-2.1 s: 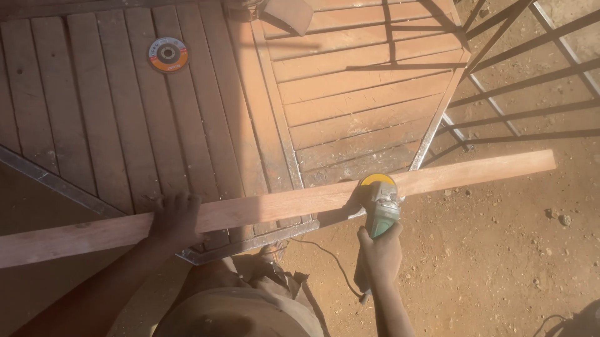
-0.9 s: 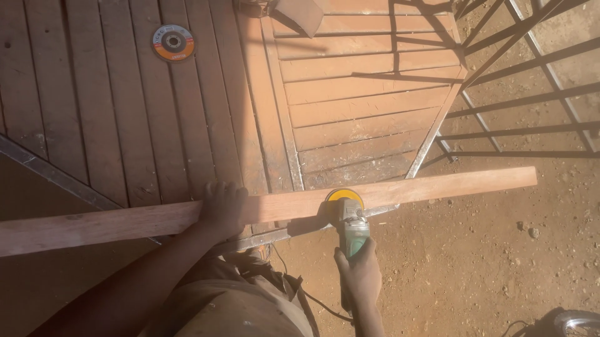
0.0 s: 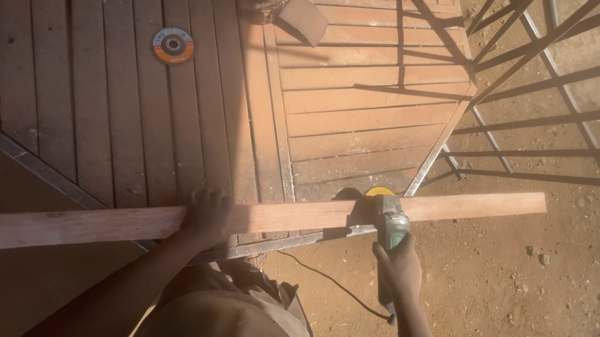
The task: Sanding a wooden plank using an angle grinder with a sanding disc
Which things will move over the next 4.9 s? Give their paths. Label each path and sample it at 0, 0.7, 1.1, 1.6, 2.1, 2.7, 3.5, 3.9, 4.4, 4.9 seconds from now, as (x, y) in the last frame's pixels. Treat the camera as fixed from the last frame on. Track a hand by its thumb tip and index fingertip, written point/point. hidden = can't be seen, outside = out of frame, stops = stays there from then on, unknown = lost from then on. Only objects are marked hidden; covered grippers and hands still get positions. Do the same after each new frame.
green angle grinder with yellow disc: (392, 229) (363, 238) (438, 244) (396, 247) (348, 236) (441, 240) (416, 240) (392, 290) (310, 256) (328, 251)
long narrow wooden plank: (270, 217) (283, 216) (283, 213) (285, 217) (281, 217) (273, 216) (261, 214) (263, 215) (223, 222) (236, 228)
left hand: (217, 228)/(225, 210) (217, 230)/(222, 209) (218, 230)/(224, 209) (218, 231)/(222, 206) (219, 230)/(223, 208) (216, 229)/(223, 209) (227, 229)/(230, 210) (270, 233)/(274, 207) (168, 237)/(184, 209) (239, 198)/(224, 206)
right hand: (376, 246)/(397, 245) (355, 260)/(373, 251) (414, 256)/(435, 262) (381, 263)/(401, 262) (340, 257)/(358, 247) (418, 245)/(441, 251) (392, 250)/(416, 255) (373, 287)/(375, 292) (289, 278)/(311, 270) (317, 275)/(335, 265)

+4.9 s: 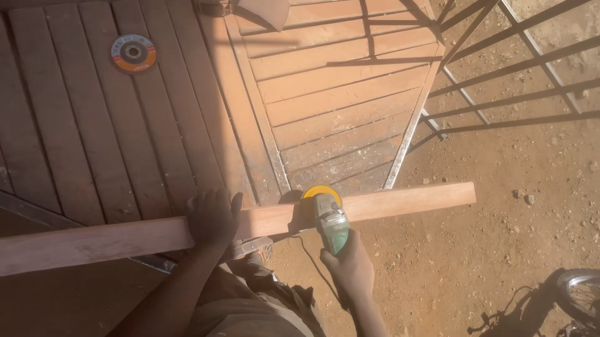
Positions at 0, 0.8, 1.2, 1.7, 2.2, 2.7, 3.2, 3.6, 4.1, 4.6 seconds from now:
green angle grinder with yellow disc: (333, 229) (310, 235) (407, 243) (336, 248) (337, 252) (410, 257) (304, 244) (448, 229) (352, 241) (440, 239)
long narrow wooden plank: (238, 225) (251, 224) (247, 224) (248, 223) (249, 224) (248, 225) (249, 225) (252, 222) (260, 222) (262, 220)
right hand: (326, 253)/(342, 241) (310, 260)/(325, 245) (386, 253)/(405, 257) (329, 271)/(345, 262) (326, 274)/(344, 267) (389, 267)/(409, 271) (307, 270)/(321, 250) (427, 240)/(448, 242) (351, 266)/(365, 252) (419, 252)/(438, 256)

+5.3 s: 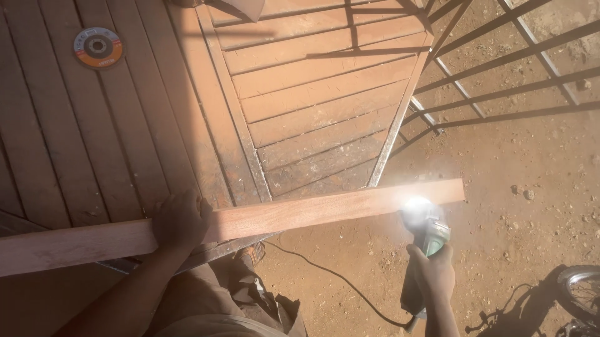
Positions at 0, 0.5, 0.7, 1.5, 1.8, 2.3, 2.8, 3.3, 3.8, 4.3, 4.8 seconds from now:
green angle grinder with yellow disc: (430, 239) (278, 240) (372, 229) (334, 242) (365, 268) (299, 258) (416, 234) (355, 242) (457, 234) (412, 225) (400, 223)
long narrow wooden plank: (231, 223) (220, 223) (220, 223) (201, 227) (174, 233) (190, 229) (238, 220) (252, 216) (256, 217) stops
left hand: (199, 200)/(194, 208) (188, 198)/(188, 206) (189, 199)/(188, 207) (231, 248)/(231, 203) (189, 242)/(193, 224) (187, 209)/(176, 217) (265, 193)/(256, 206) (260, 196)/(253, 207) (259, 200)/(255, 201) (258, 198)/(254, 205) (258, 200)/(253, 206)
right hand: (408, 247)/(429, 249) (286, 269)/(299, 247) (355, 247)/(375, 243) (321, 265)/(346, 248) (338, 287)/(363, 280) (290, 290)/(307, 273) (396, 250)/(413, 246) (357, 268)/(372, 254) (438, 245)/(453, 247) (403, 245)/(419, 241) (388, 242)/(406, 239)

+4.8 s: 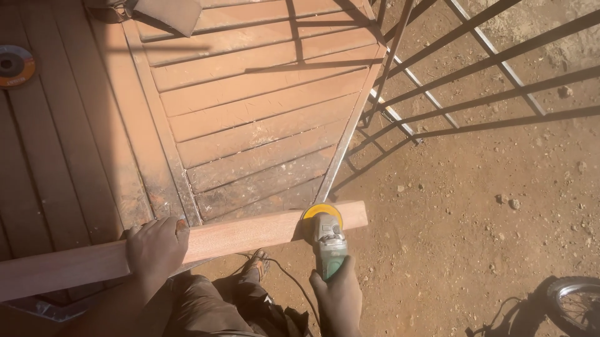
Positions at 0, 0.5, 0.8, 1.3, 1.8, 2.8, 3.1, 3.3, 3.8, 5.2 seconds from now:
green angle grinder with yellow disc: (331, 250) (387, 244) (353, 238) (351, 233) (342, 249) (254, 287) (72, 287) (38, 300) (267, 273) (50, 305)
long narrow wooden plank: (182, 246) (180, 244) (169, 248) (150, 251) (87, 267) (17, 275) (24, 275) (32, 272) (64, 266) (67, 279)
left hand: (178, 226)/(175, 233) (178, 226)/(175, 233) (177, 226)/(174, 234) (176, 225)/(175, 235) (122, 233)/(127, 231) outside outside outside outside (15, 321)/outside
right hand: (315, 272)/(337, 267) (366, 260)/(387, 260) (335, 257)/(358, 254) (333, 252)/(357, 248) (317, 264)/(346, 262) (219, 309)/(263, 306) (72, 333)/(93, 307) (56, 333)/(72, 311) (238, 295)/(277, 288) outside/(79, 321)

